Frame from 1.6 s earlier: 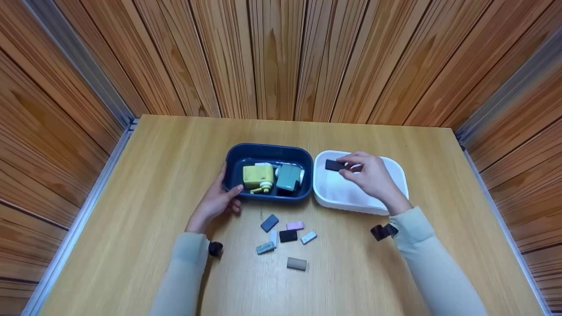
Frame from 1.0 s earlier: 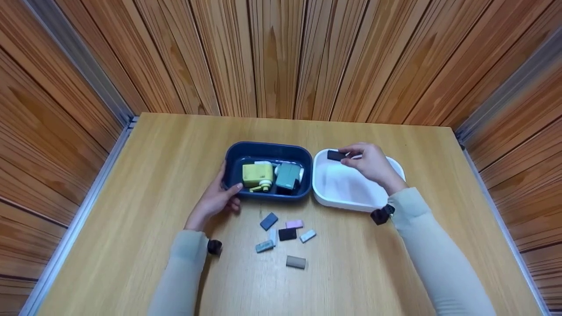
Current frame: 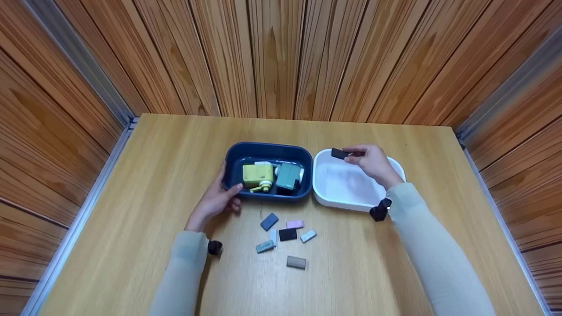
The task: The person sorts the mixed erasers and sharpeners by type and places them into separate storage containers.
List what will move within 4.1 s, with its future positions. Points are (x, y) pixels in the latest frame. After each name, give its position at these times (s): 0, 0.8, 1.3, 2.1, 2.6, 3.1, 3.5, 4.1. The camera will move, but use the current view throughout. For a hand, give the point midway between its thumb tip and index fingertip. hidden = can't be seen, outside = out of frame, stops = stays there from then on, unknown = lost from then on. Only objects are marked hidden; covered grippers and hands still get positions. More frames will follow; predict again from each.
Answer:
black eraser: (339, 154) (338, 180) stops
right hand: (349, 156) (349, 159) (350, 160) (350, 164) (347, 181) (333, 200) (326, 213) (319, 226)

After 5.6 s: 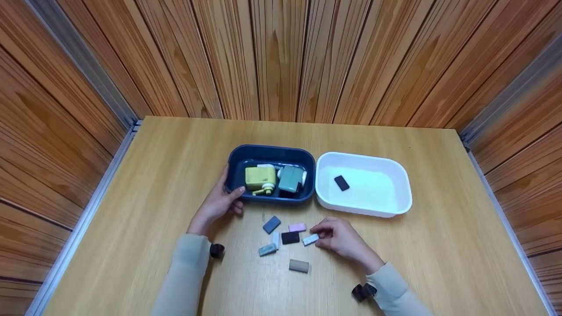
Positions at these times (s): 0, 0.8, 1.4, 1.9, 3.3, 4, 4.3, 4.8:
small white eraser: (310, 240) (311, 239) (311, 239) (313, 234) (321, 209) (347, 192) (360, 187) (370, 182)
right hand: (317, 238) (317, 239) (318, 239) (320, 236) (326, 210) (353, 193) (367, 189) (377, 183)

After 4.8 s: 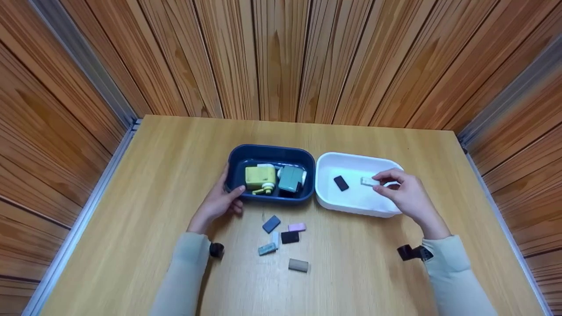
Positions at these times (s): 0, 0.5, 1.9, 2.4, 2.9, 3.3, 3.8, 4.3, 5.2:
small white eraser: (370, 182) (371, 172) (372, 165) (355, 176) stops
right hand: (377, 183) (377, 174) (378, 167) (380, 168) (378, 169) (376, 171) (370, 177) (360, 188) (339, 225)

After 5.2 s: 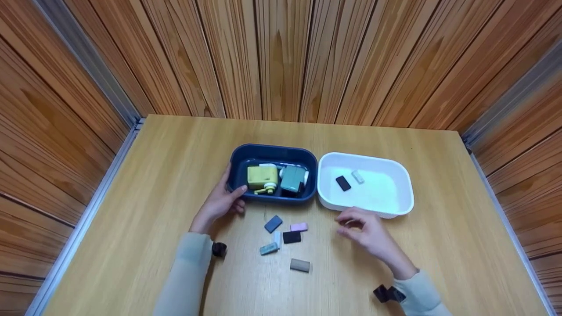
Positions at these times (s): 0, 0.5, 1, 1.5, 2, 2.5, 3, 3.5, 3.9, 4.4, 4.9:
gray-brown eraser: (300, 265) (300, 265) (300, 265) (300, 265) (301, 264) (301, 264) (302, 264) (305, 258) (310, 250) (319, 237) (326, 229)
right hand: (341, 225) (318, 249) (310, 263) (308, 265) (309, 264) (309, 265) (311, 265) (313, 258) (318, 250) (328, 238) (334, 230)

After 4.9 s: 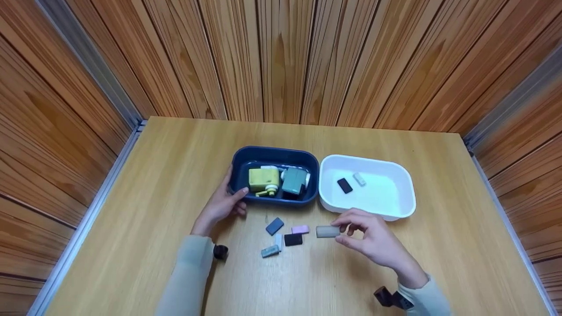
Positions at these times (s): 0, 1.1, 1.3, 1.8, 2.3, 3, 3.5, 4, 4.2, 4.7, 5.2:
gray-brown eraser: (328, 232) (360, 201) (365, 197) (380, 187) (385, 177) (381, 170) (384, 171) (387, 172) (365, 195) stops
right hand: (336, 233) (371, 204) (376, 199) (389, 191) (394, 180) (391, 173) (394, 173) (398, 174) stops

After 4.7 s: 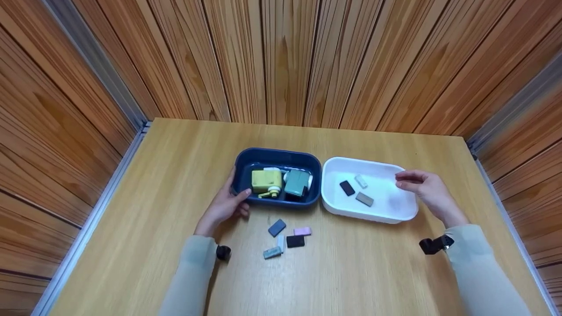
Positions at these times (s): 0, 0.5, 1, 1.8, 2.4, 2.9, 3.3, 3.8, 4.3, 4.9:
right hand: (400, 179) (401, 180) (393, 185) (366, 208) (340, 226) (325, 231) (315, 231) stops

